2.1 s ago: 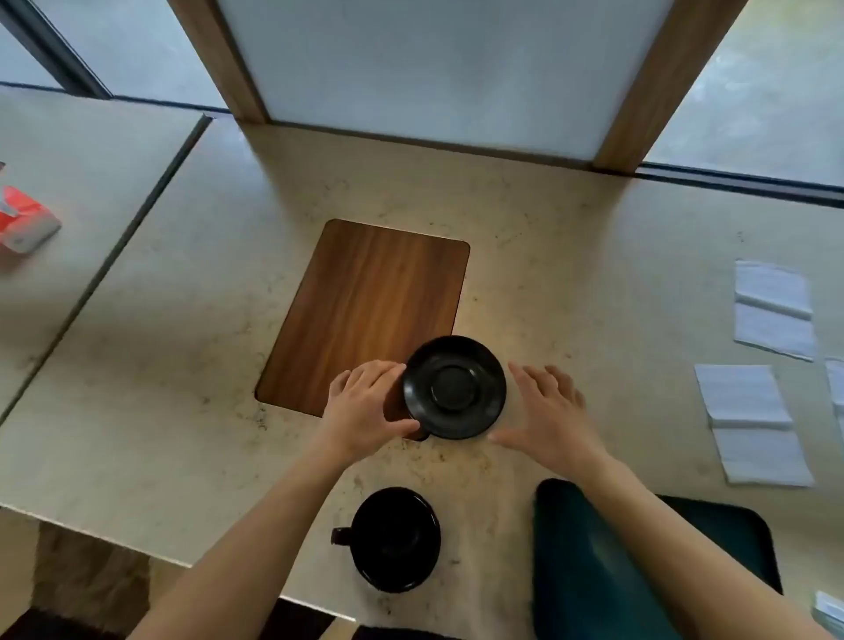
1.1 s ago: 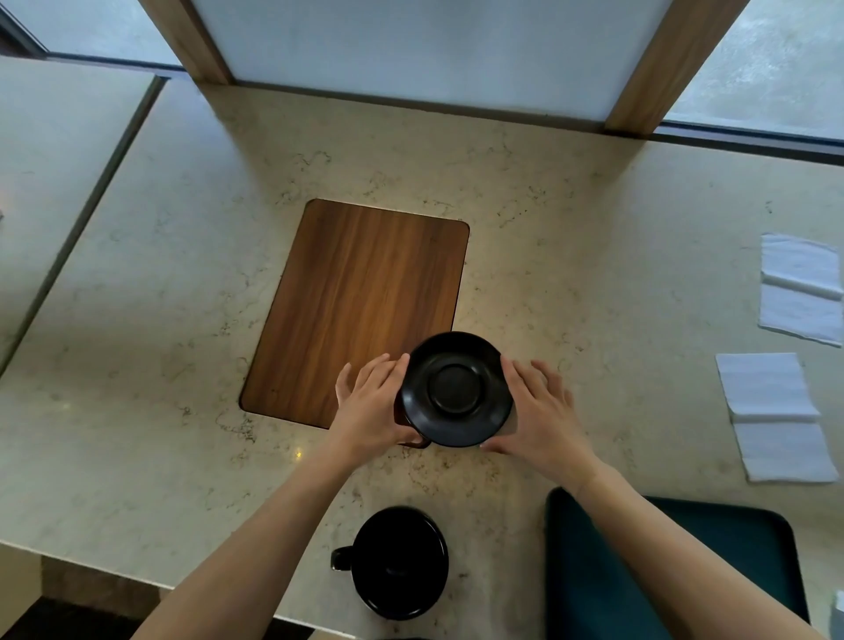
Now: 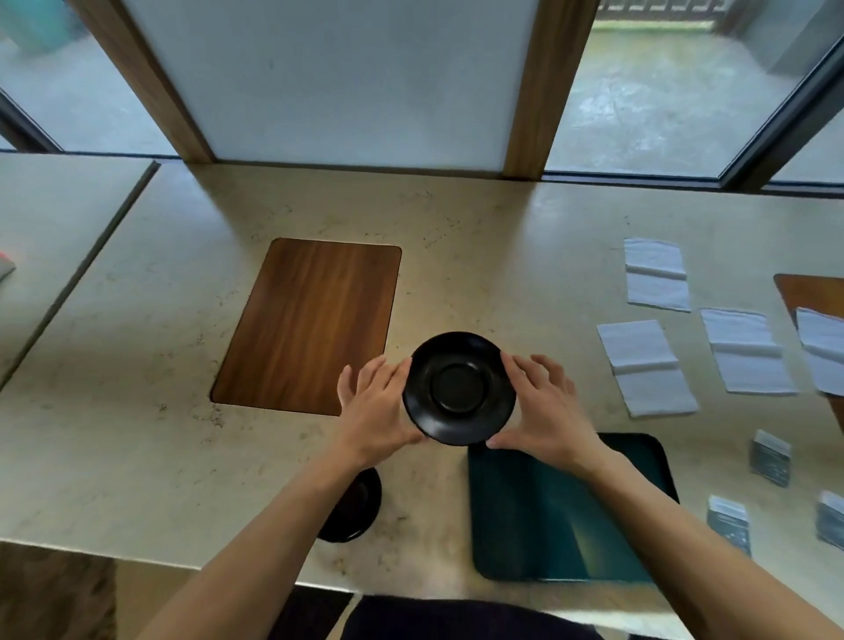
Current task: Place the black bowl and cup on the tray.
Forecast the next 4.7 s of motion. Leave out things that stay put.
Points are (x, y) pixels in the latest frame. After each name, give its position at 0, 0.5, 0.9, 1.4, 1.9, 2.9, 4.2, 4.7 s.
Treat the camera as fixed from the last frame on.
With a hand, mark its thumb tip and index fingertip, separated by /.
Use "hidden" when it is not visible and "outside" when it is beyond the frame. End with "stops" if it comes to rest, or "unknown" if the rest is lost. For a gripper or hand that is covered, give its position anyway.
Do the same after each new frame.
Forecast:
black saucer-like bowl: (459, 388) (523, 447) (529, 484) (527, 500) (526, 504) (529, 538) stops
black cup: (352, 505) (352, 505) (352, 505) (352, 505) (352, 505) (352, 505) (350, 490) (427, 477)
left hand: (434, 433)/(409, 356) (490, 494)/(465, 407) (497, 531)/(470, 442) (495, 553)/(468, 460) (494, 554)/(468, 463) (360, 532)/(340, 471) (298, 501)/(299, 484) (374, 482)/(375, 468)
right hand: (489, 444)/(507, 351) (554, 508)/(569, 405) (564, 545)/(572, 440) (565, 562)/(569, 456) (560, 565)/(567, 460) (418, 530)/(412, 446) (361, 532)/(361, 441) (443, 523)/(443, 429)

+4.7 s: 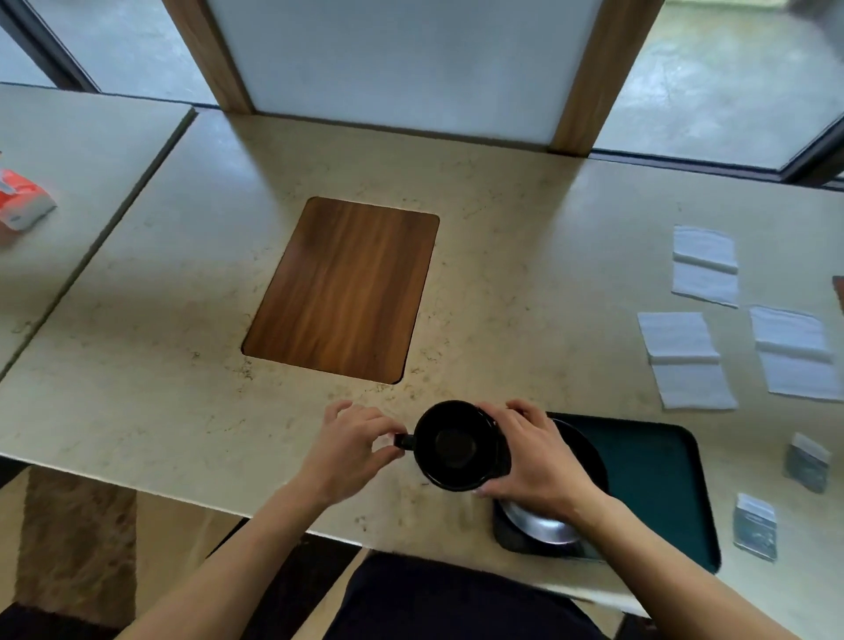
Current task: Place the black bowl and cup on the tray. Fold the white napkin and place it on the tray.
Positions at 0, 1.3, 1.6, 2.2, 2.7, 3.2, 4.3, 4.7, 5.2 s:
black cup: (455, 446) (555, 475) stops
left hand: (403, 445)/(404, 432) (504, 468)/(507, 449) (504, 470)/(506, 451) (506, 472)/(507, 452) (528, 480)/(523, 445) (634, 453)/(626, 421) (681, 368)/(669, 344) (666, 365)/(656, 342) (658, 362)/(652, 355)
right hand: (471, 491)/(476, 400) (582, 530)/(588, 433) (583, 530)/(588, 433) (585, 534)/(588, 435) (624, 515)/(629, 432) (736, 483)/(741, 442) (755, 391)/(761, 365) (722, 373)/(720, 349) (709, 365)/(712, 357)

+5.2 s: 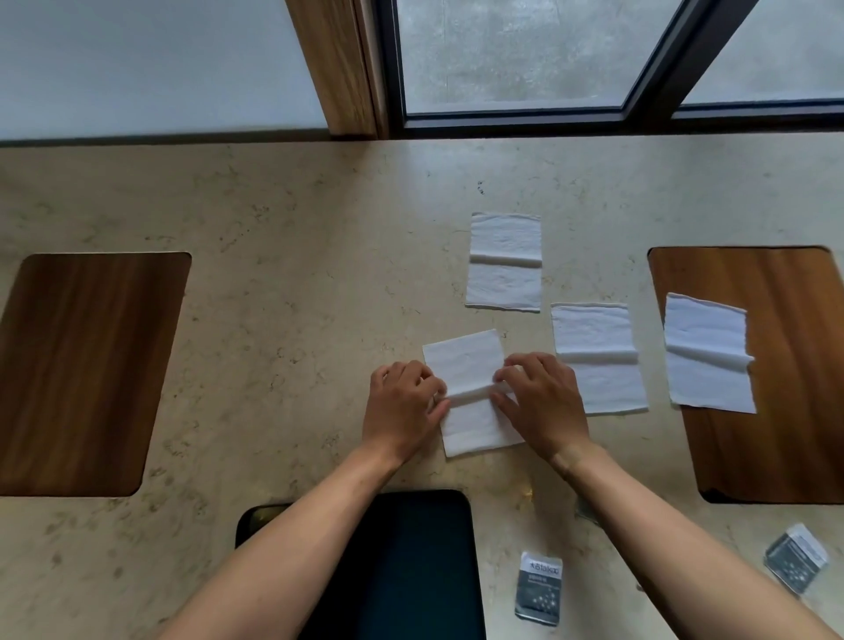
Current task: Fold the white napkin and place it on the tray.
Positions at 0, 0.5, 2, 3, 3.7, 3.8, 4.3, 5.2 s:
white napkin: (472, 392) (458, 397) (387, 396) (384, 408) stops
white napkin: (505, 263) (505, 263) (505, 263) (505, 263) (506, 262) (506, 262) (491, 276) (376, 393)
left hand: (442, 402)/(436, 395) (423, 385)/(422, 385) (352, 387)/(343, 361) (439, 304)/(431, 279) (482, 255)/(478, 252) (479, 253)/(477, 252) (464, 255)/(462, 253) (346, 407)/(344, 395)
right hand: (498, 394)/(503, 383) (479, 387)/(484, 382) (406, 385)/(412, 351) (508, 302)/(521, 278) (531, 266)/(537, 259) (533, 265)/(537, 263) (511, 281)/(523, 275) (406, 381)/(410, 380)

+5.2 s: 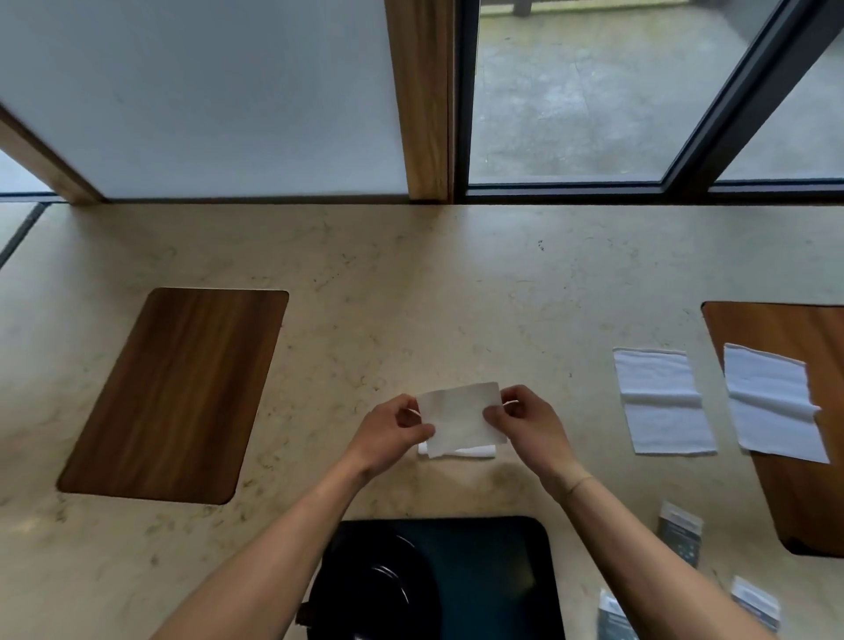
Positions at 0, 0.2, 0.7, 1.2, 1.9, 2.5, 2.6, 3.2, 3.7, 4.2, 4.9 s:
left hand: (431, 428)/(429, 418) (432, 429)/(431, 419) (427, 427)/(425, 409) (428, 431)/(423, 406) (429, 421)/(425, 402) (427, 418)/(421, 404) (427, 419)/(421, 405) (430, 420)/(422, 410) (460, 413)/(451, 396) (580, 409)/(574, 387) (640, 404)/(629, 382)
right hand: (489, 407)/(492, 406) (490, 410)/(493, 407) (478, 420)/(486, 405) (483, 423)/(492, 401) (483, 427)/(494, 404) (480, 428)/(493, 403) (480, 427)/(494, 401) (482, 428)/(499, 396) (526, 420)/(539, 396) (660, 429)/(678, 408) (679, 408)/(688, 389)

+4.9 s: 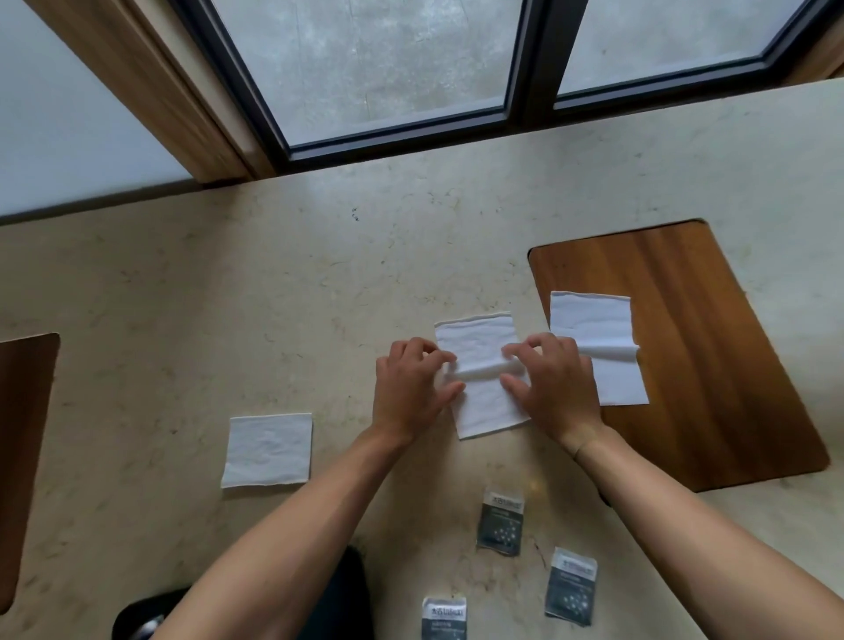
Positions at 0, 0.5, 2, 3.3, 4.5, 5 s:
white napkin: (483, 372) (483, 380) (256, 454) (265, 450) stops
left hand: (460, 383)/(450, 360) (451, 374)/(447, 372) (220, 453)/(217, 452) (230, 449)/(225, 449) (257, 438)/(250, 415) (444, 412)/(432, 379)
right hand: (502, 378)/(510, 355) (507, 377)/(514, 372) (287, 450)/(296, 435) (294, 450)/(306, 420) (330, 439)/(349, 399) (551, 423)/(568, 385)

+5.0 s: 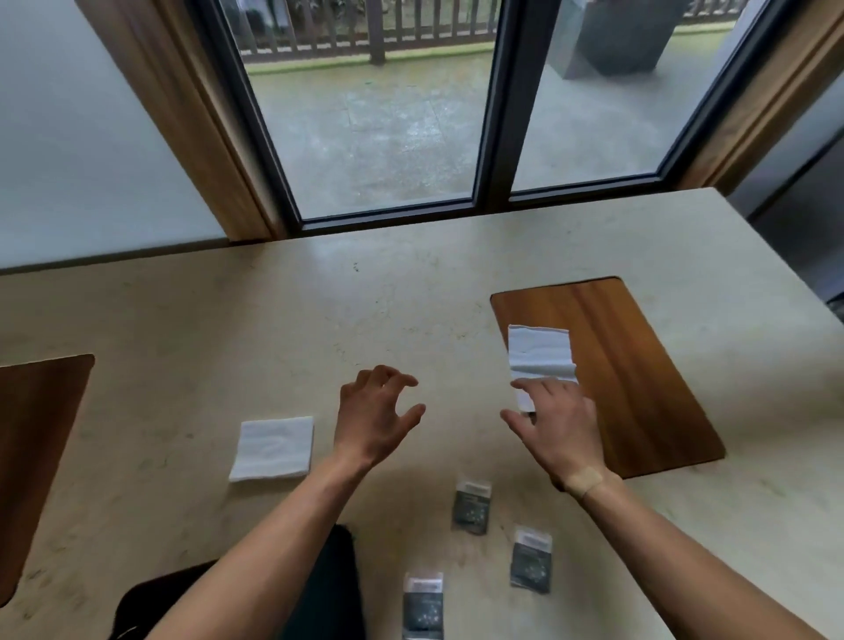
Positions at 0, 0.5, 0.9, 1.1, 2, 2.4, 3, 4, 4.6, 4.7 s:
white napkin: (542, 366) (542, 366) (542, 366) (546, 369) (546, 376) (512, 388) (352, 410) (274, 447) stops
left hand: (428, 402)/(418, 379) (501, 376)/(494, 355) (517, 369)/(512, 354) (523, 367)/(516, 357) (515, 356)/(512, 355) (476, 382)/(470, 371) (311, 410)/(311, 402) (246, 442)/(243, 424) stops
right hand: (509, 408)/(521, 381) (576, 385)/(587, 363) (569, 377)/(571, 356) (567, 378)/(570, 363) (567, 360)/(572, 357) (529, 365)/(535, 357) (376, 408)/(383, 403) (297, 437)/(309, 420) (302, 446)/(322, 417) (299, 447)/(322, 410)

